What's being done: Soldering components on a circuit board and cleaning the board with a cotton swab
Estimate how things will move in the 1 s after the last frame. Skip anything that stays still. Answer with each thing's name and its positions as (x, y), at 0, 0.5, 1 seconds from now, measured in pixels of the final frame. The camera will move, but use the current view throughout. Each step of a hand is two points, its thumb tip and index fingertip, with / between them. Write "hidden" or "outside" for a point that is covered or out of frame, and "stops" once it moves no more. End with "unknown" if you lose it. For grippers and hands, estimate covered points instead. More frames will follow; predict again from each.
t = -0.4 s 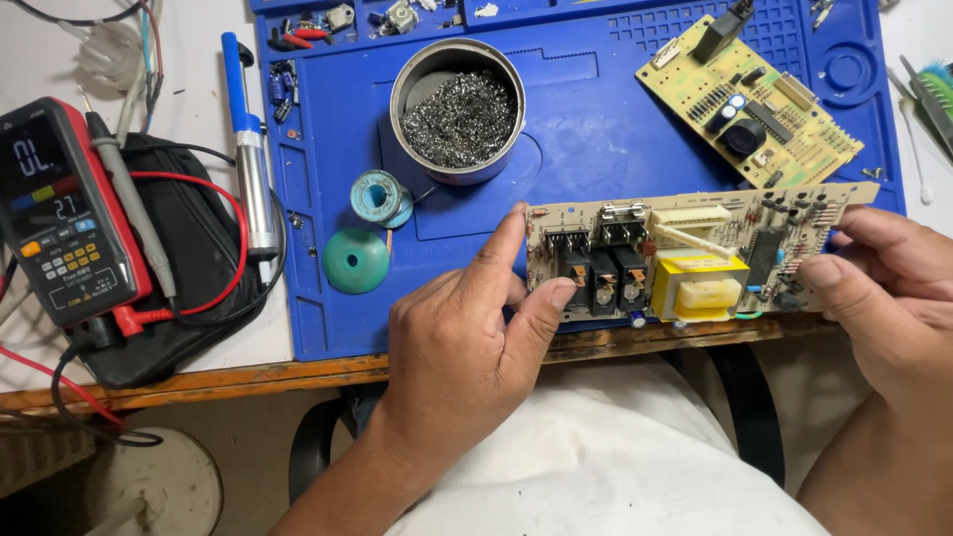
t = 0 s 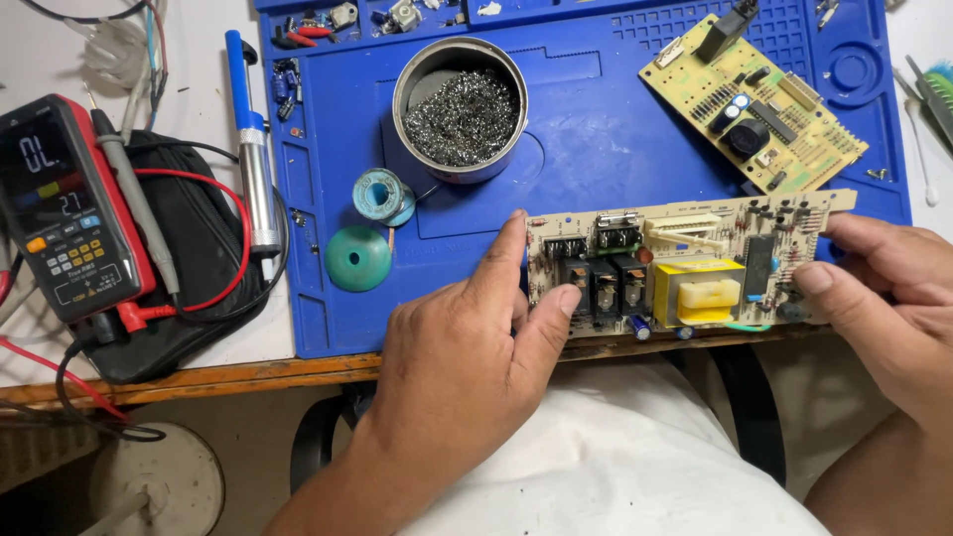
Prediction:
long beige circuit board with yellow transformer: (679, 268) (662, 276) (660, 272)
left hand: (565, 300)/(517, 212) (572, 296)/(508, 243) (559, 299)/(512, 255)
right hand: (808, 271)/(807, 219) (787, 277)/(777, 238) (796, 278)/(795, 232)

